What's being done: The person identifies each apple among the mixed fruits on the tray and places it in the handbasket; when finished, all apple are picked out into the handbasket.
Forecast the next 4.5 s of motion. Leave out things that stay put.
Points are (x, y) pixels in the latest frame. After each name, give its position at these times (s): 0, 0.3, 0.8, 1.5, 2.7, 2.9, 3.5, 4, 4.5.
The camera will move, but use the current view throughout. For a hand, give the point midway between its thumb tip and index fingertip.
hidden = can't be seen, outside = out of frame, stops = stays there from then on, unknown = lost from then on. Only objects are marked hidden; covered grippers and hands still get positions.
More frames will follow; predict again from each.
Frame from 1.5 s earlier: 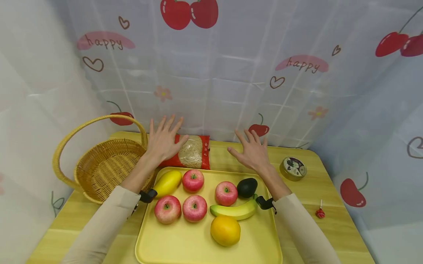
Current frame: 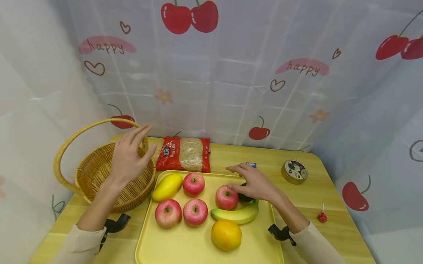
left hand: (156, 136) (145, 135) (119, 131) (81, 127) (75, 136) (74, 136) (72, 139) stops
right hand: (229, 178) (229, 183) (228, 189) (228, 194) (225, 197) (225, 197) (225, 197) (224, 197) (222, 194)

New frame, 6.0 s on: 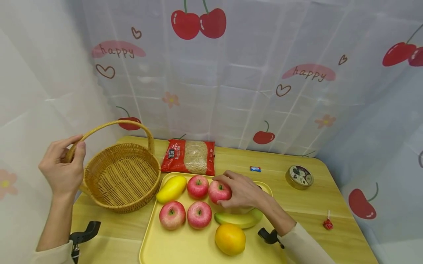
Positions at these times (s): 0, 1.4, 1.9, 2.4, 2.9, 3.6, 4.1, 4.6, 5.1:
red apple: (219, 191) (211, 184) (208, 183) (204, 181) (200, 180) (195, 177) (193, 175) (188, 173) (183, 173)
right hand: (217, 191) (208, 184) (205, 183) (202, 181) (197, 179) (192, 177) (190, 175) (186, 174) (180, 173)

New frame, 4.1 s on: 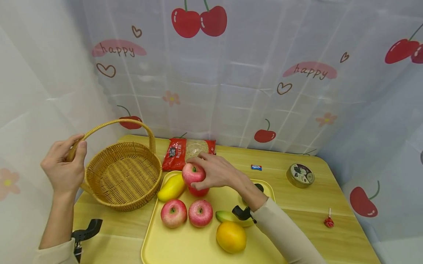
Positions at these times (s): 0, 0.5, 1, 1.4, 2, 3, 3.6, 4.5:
red apple: (194, 174) (189, 172) (184, 172) (179, 172) (173, 174) (164, 172) (161, 172) (154, 170)
right hand: (191, 174) (187, 173) (181, 172) (177, 172) (171, 174) (161, 172) (158, 172) (152, 171)

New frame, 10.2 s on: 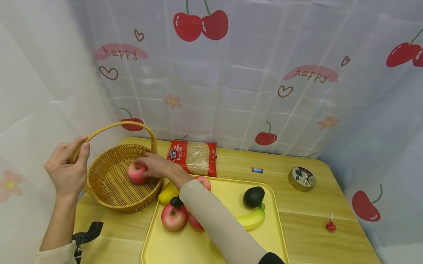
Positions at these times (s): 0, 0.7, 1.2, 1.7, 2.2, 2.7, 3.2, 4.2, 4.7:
right hand: (138, 170) (139, 168) (139, 168) (139, 170) (140, 169) (140, 169) (148, 175) (179, 189) (193, 192)

